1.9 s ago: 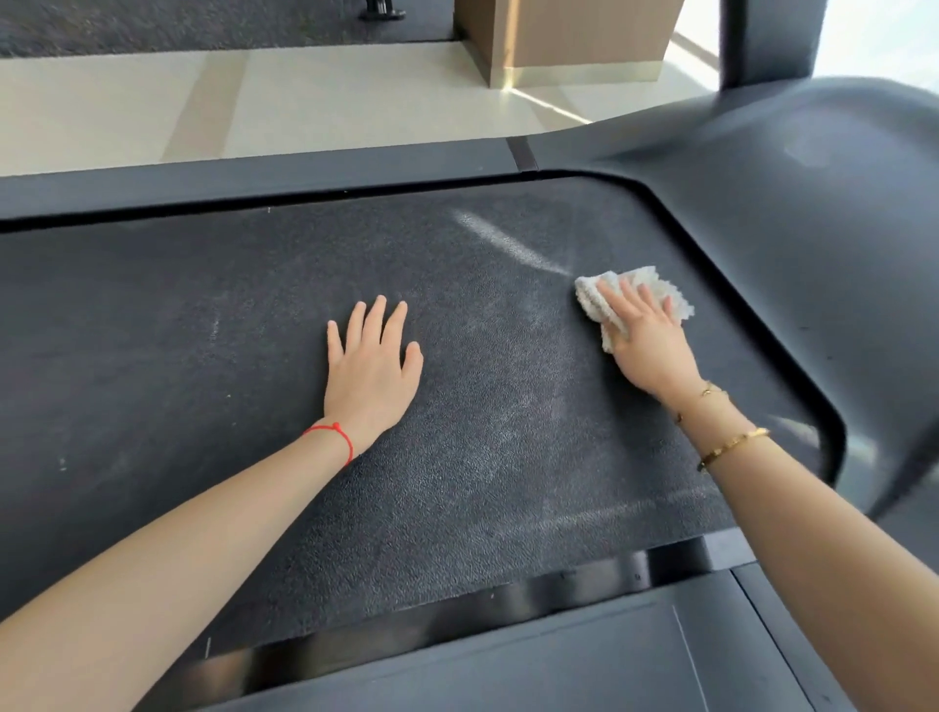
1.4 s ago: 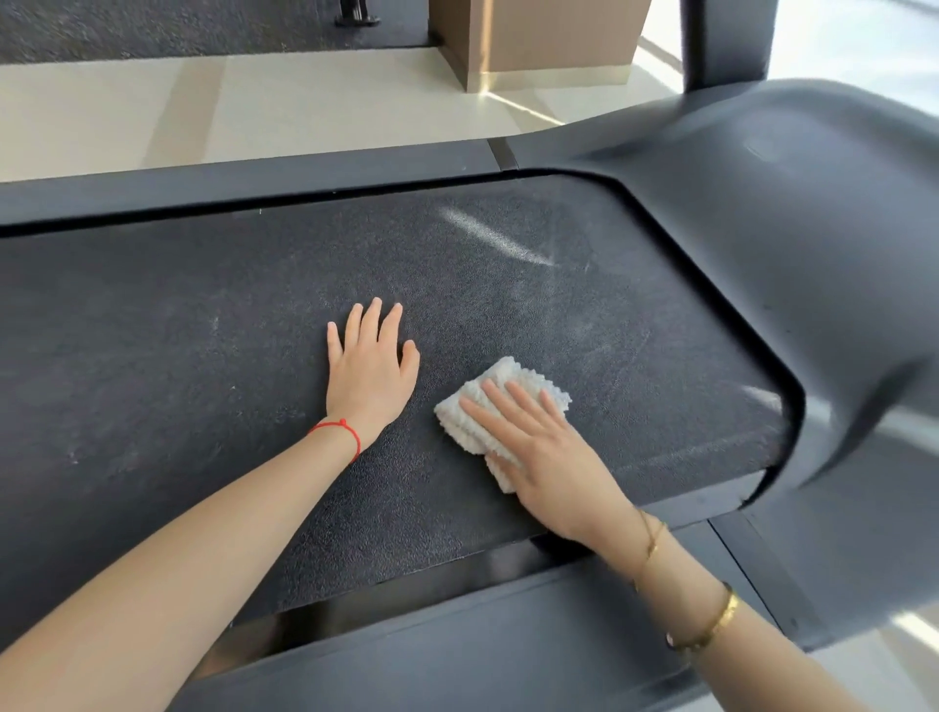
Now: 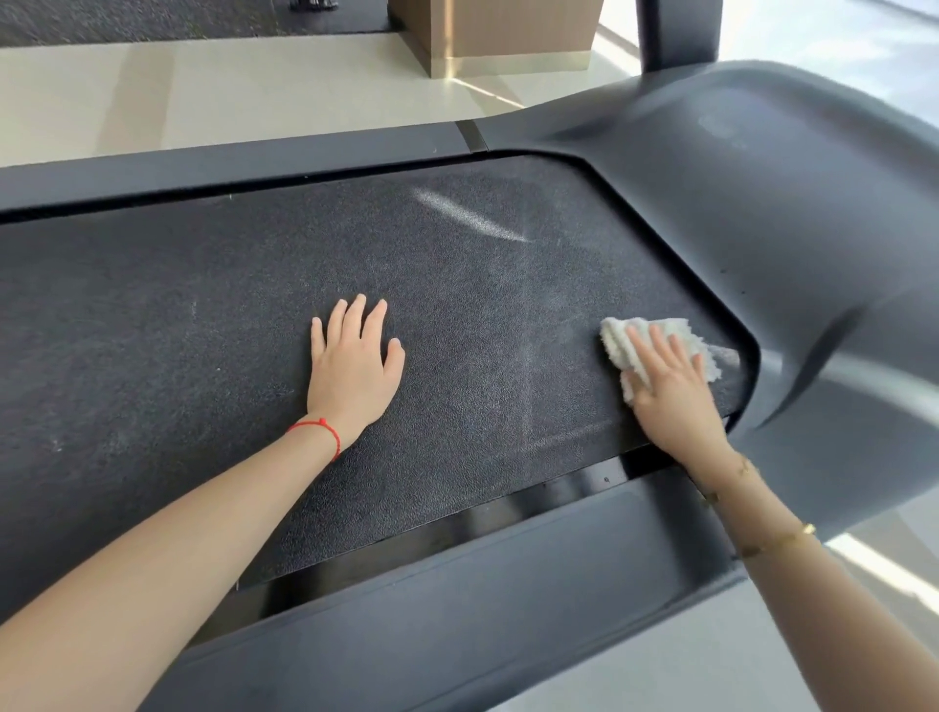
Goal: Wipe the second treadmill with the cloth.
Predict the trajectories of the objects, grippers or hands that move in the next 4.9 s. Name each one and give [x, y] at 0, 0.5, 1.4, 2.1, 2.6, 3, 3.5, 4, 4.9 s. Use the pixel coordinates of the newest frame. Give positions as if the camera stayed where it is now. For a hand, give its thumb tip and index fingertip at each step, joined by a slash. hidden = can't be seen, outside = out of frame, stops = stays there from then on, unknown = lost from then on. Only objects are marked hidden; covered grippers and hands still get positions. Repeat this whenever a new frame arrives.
white cleaning cloth: [656, 346] [542, 376] [599, 306] [596, 322] [590, 208] [519, 168] [494, 216] [474, 332] [549, 376]
left hand: [390, 338]/[376, 302] [393, 339]/[378, 301] [392, 340]/[377, 301] [431, 308]/[419, 270] [451, 286]/[437, 250] [451, 286]/[436, 247] [444, 287]/[429, 254] [398, 336]/[387, 293] [395, 343]/[385, 304]
right hand: [630, 377]/[631, 325] [536, 412]/[514, 361] [577, 332]/[570, 290] [580, 351]/[569, 307] [570, 227]/[569, 206] [502, 186]/[498, 163] [488, 237]/[468, 207] [478, 372]/[447, 332] [540, 409]/[523, 358]

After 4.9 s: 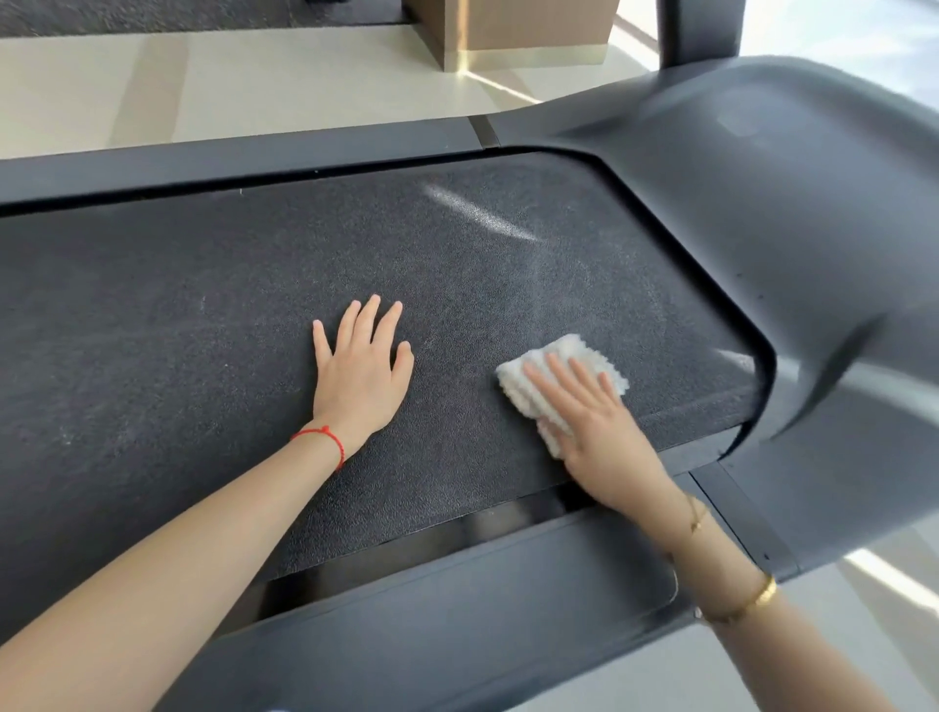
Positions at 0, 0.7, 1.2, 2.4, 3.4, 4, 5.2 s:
white cleaning cloth: [558, 380] [470, 320] [294, 363] [126, 454] [353, 400] [461, 345] [335, 405]
left hand: [401, 342]/[393, 302] [353, 366]/[343, 320] [155, 432]/[136, 382] [41, 441]/[14, 392] [42, 457]/[43, 402] [176, 423]/[168, 372] [167, 432]/[164, 379]
right hand: [548, 414]/[531, 361] [455, 353]/[438, 311] [300, 402]/[262, 368] [133, 508]/[80, 458] [328, 438]/[329, 380] [437, 374]/[438, 328] [331, 445]/[306, 392]

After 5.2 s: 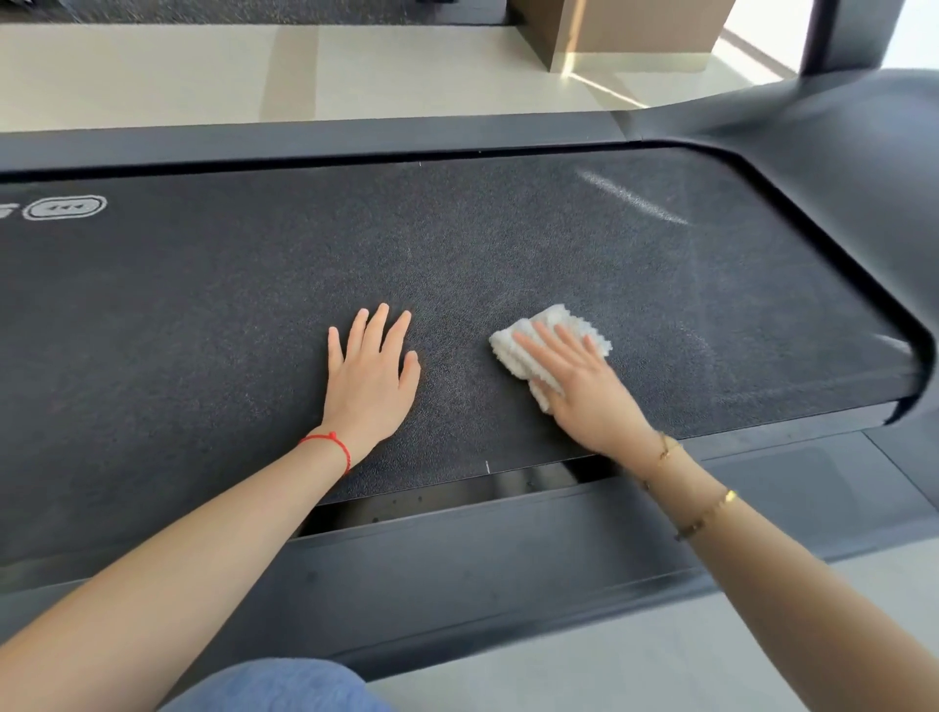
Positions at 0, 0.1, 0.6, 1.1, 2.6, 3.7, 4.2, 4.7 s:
white cleaning cloth: [547, 342] [571, 317] [381, 380] [211, 368] [96, 406] [48, 387] [44, 312] [87, 218]
left hand: [408, 351]/[401, 309] [403, 355]/[398, 313] [269, 415]/[273, 363] [72, 421]/[61, 371] outside stops
right hand: [540, 376]/[523, 329] [554, 344]/[543, 302] [388, 422]/[352, 379] [214, 410]/[179, 376] [98, 450]/[72, 402] [57, 426]/[11, 385] [38, 347]/[13, 308] [70, 254]/[66, 218]

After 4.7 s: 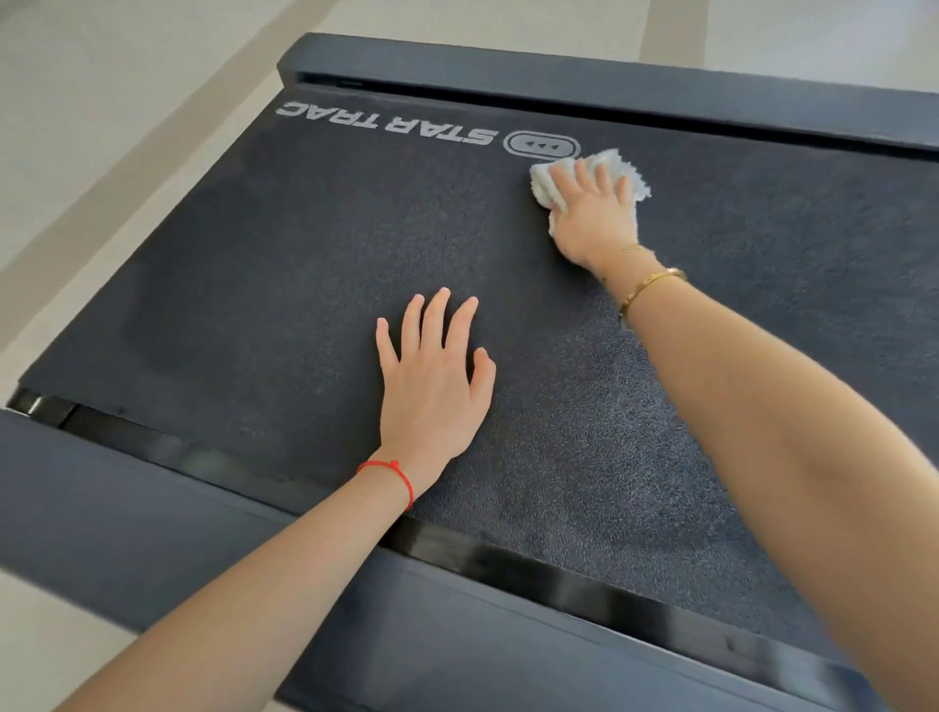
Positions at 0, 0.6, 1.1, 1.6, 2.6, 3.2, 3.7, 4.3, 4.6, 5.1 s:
white cleaning cloth: [588, 179] [626, 273] [692, 363] [792, 447] [700, 493] [708, 493] [747, 455] [789, 406] [588, 446] [602, 344]
right hand: [559, 214]/[561, 173] [605, 303]/[596, 257] [666, 399]/[658, 336] [745, 483]/[754, 408] [671, 540]/[664, 462] [672, 541]/[662, 464] [708, 499]/[698, 423] [736, 435]/[748, 372] [593, 503]/[552, 434] [585, 384]/[568, 328]

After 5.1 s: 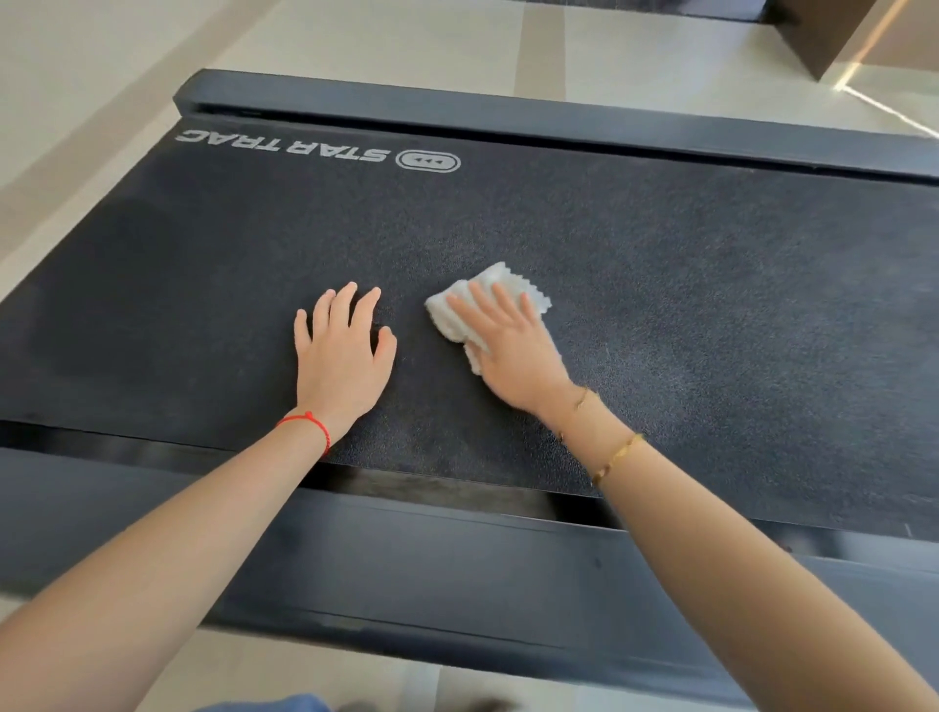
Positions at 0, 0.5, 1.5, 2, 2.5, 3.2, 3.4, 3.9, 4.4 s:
white cleaning cloth: [486, 304] [486, 210] [478, 233] [496, 328] [512, 368] [598, 424] [681, 403] [578, 412] [570, 374]
left hand: [380, 330]/[369, 290] [353, 325]/[339, 281] [351, 321]/[336, 280] [350, 323]/[334, 282] [351, 328]/[337, 288] [458, 359]/[446, 312] stops
right hand: [476, 337]/[458, 295] [469, 230]/[465, 202] [474, 259]/[455, 222] [502, 362]/[471, 316] [507, 408]/[482, 355] [585, 466]/[567, 402] [661, 439]/[653, 373] [560, 449]/[546, 390] [555, 415]/[535, 361]

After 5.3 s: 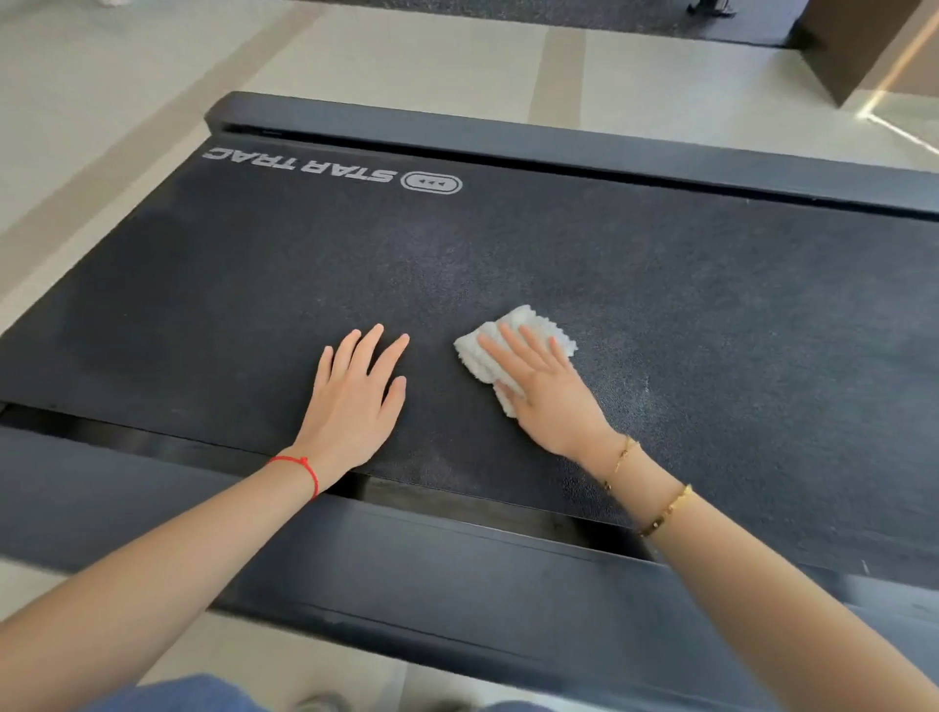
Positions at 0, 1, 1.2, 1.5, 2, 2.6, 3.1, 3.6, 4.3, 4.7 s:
white cleaning cloth: [514, 348] [283, 288] [224, 343] [318, 293] [238, 361] [308, 352] [437, 359] [292, 311] [316, 219] [267, 276]
left hand: [397, 377]/[398, 334] [160, 330]/[161, 292] [168, 322]/[176, 286] [167, 322]/[176, 284] [175, 328]/[178, 288] [192, 332]/[189, 291] stops
right hand: [507, 377]/[489, 334] [269, 321]/[258, 289] [221, 380]/[193, 340] [301, 322]/[299, 284] [242, 399]/[218, 354] [295, 383]/[282, 333] [422, 391]/[422, 337] [281, 339]/[274, 302] [303, 239]/[299, 212] [264, 305]/[245, 270]

